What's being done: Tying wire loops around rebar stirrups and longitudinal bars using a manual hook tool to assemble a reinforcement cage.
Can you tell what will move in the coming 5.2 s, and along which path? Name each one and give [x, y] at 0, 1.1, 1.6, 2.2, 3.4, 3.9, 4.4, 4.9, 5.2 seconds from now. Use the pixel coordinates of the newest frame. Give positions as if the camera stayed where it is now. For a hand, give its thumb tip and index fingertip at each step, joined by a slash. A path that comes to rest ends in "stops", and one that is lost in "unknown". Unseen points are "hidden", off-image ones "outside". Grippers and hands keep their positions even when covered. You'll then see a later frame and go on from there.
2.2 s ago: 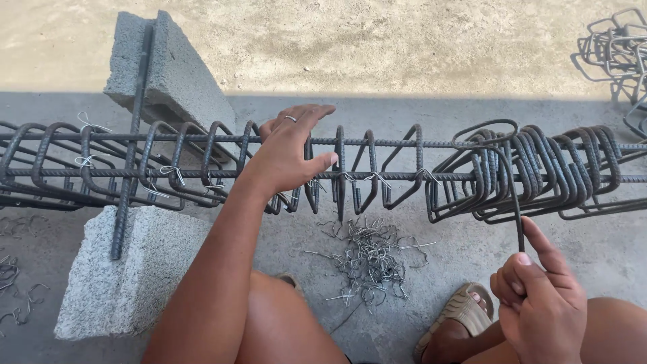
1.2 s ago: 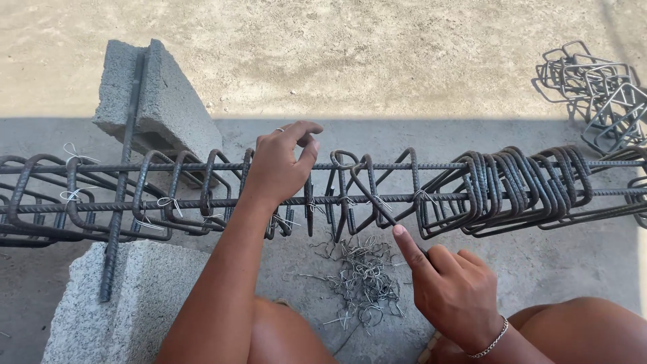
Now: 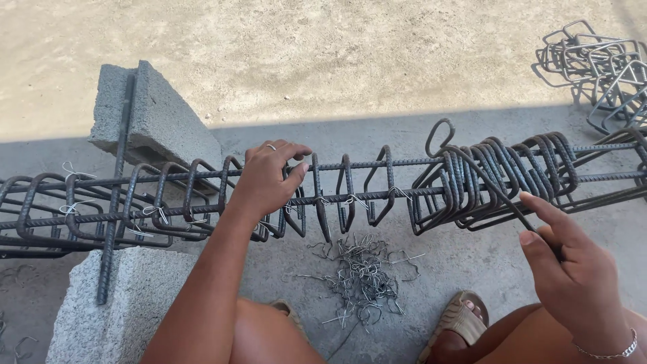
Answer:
steel hook tool with loop handle: [487, 183] [457, 175] [453, 178] [454, 210] [475, 199] [454, 203] [430, 217] [462, 204] [455, 205]
square rebar stirrup with wire tie: [381, 185] [381, 185] [381, 185] [381, 185] [368, 180] stops
left hand: [302, 168]/[308, 155] [323, 169]/[342, 156] [335, 176]/[345, 159] [341, 165]/[351, 148] [357, 169]/[356, 146] [351, 167]/[358, 147] [352, 166]/[363, 141] [350, 165]/[358, 139] [353, 160]/[361, 138]
right hand: [528, 240]/[529, 200] [467, 230]/[464, 197] [468, 232]/[462, 201] [490, 270]/[473, 237] [493, 263]/[486, 233] [481, 261]/[472, 235] [456, 274]/[448, 245] [478, 265]/[473, 233] [473, 267]/[468, 234]

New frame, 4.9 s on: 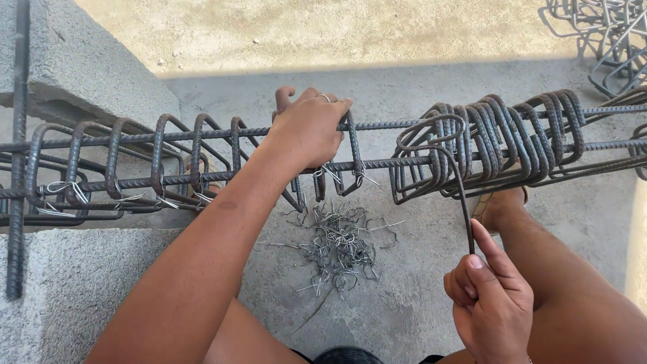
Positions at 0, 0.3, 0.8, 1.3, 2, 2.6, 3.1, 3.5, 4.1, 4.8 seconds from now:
steel hook tool with loop handle: [461, 190] [453, 192] [457, 192] [473, 193] [497, 192] [504, 190] [518, 214] [533, 185] [595, 185] [581, 187]
square rebar stirrup: hidden hidden hidden hidden hidden hidden hidden [405, 153] [419, 142] [402, 143]
left hand: [333, 136]/[345, 104] [337, 130]/[348, 103] [342, 130]/[354, 107] [340, 130]/[349, 104] [318, 84]/[323, 49] [323, 124]/[331, 111] [340, 116]/[347, 111] [380, 144]/[393, 130] [442, 110]/[436, 92] [373, 296]/[375, 284]
right hand: [471, 263]/[470, 225] [466, 265]/[464, 227] [468, 264]/[467, 226] [481, 266]/[480, 226] [494, 264]/[484, 228] [500, 266]/[489, 230] [528, 208]/[515, 186] [547, 151]/[528, 138] [608, 165]/[598, 148] [593, 162]/[581, 145]

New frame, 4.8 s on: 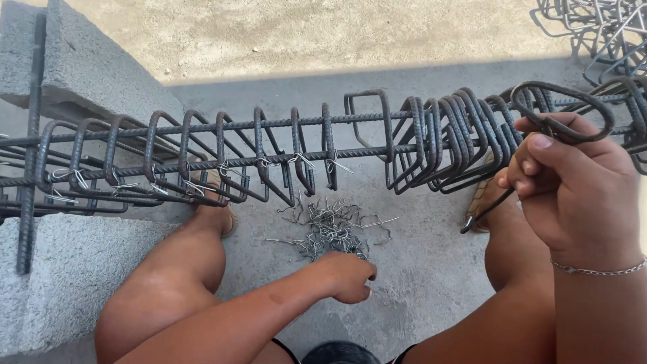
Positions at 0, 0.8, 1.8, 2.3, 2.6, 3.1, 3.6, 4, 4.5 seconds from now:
steel hook tool with loop handle: [531, 162] [524, 197] [521, 197] [508, 186] [501, 180] [487, 168] [458, 123] [455, 103] [455, 103]
square rebar stirrup: [372, 126] [372, 126] [372, 126] [372, 126] [372, 126] [372, 126] [372, 126] [372, 126] [346, 132]
folded piece of tie wire: hidden hidden hidden hidden [310, 229] [302, 208] [333, 254] hidden hidden
left hand: [361, 287]/[365, 278] [327, 274]/[309, 260] [323, 258]/[311, 241] [320, 234]/[319, 227] [325, 228]/[316, 221] [311, 221]/[309, 207] [307, 270]/[335, 268] [332, 302]/[339, 295] [322, 304]/[327, 297]
right hand: [541, 137]/[528, 122] [552, 179]/[571, 175] [579, 148]/[553, 123] unknown

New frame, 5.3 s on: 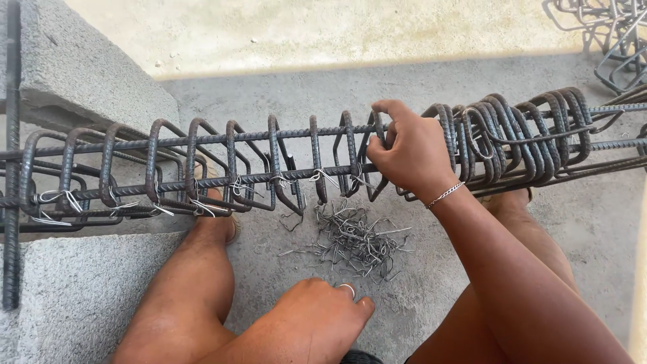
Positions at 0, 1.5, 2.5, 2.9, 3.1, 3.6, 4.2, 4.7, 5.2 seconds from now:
folded piece of tie wire: hidden hidden hidden [395, 293] [388, 286] [386, 271] [422, 303] [418, 350] [413, 301]
left hand: [347, 326]/[354, 312] [339, 338]/[356, 314] [342, 313]/[364, 301] [382, 301]/[403, 267] [385, 289]/[385, 260] [371, 273]/[406, 285] [395, 305]/[422, 257] [400, 340]/[432, 327] [398, 323]/[411, 321]
right hand: [377, 140]/[377, 107] [379, 144]/[382, 106] [411, 125]/[411, 108] [415, 260]/[404, 266] [418, 306]/[409, 303] [417, 282]/[412, 282] [446, 336]/[487, 352] outside/[502, 357] [442, 330]/[436, 317]

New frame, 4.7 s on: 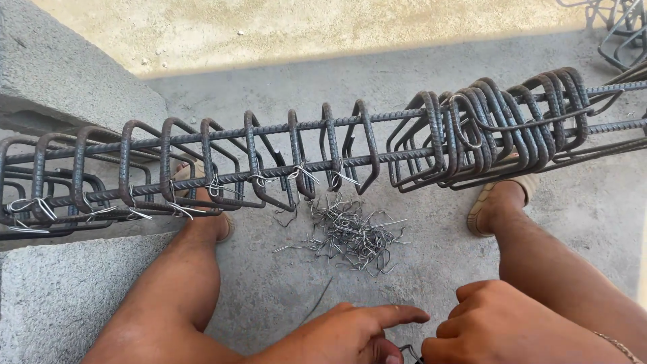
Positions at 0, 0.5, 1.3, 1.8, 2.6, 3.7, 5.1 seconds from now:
folded piece of tie wire: [408, 349] [401, 301] [409, 314] [401, 300] [394, 287] [384, 302] [384, 292]
left hand: [390, 339]/[424, 324] [384, 325]/[398, 321] [400, 355]/[414, 355] [303, 271]/[363, 321] [366, 308]/[362, 296] [357, 318]/[338, 317] [343, 304]/[347, 300]
right hand: outside/[494, 355] [431, 330]/[425, 316] [382, 333]/[414, 317] [509, 179]/[490, 183] [505, 182]/[492, 184] [396, 324]/[382, 287] [419, 299]/[394, 275]

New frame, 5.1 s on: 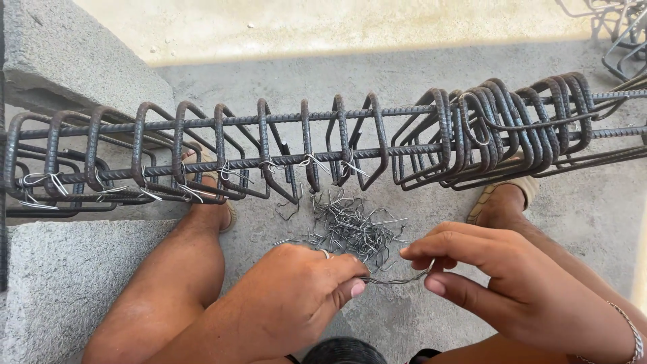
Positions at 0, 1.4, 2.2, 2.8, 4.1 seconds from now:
folded piece of tie wire: [394, 281] [395, 271] [364, 265] [347, 265] hidden
left hand: [354, 291]/[357, 288] [358, 279]/[376, 277] [339, 282]/[338, 274] [343, 278]/[334, 272] outside/[313, 320]
right hand: [428, 288]/[404, 266] [424, 292]/[405, 285] [372, 269]/[389, 274] [438, 231]/[416, 253] outside/[425, 354]

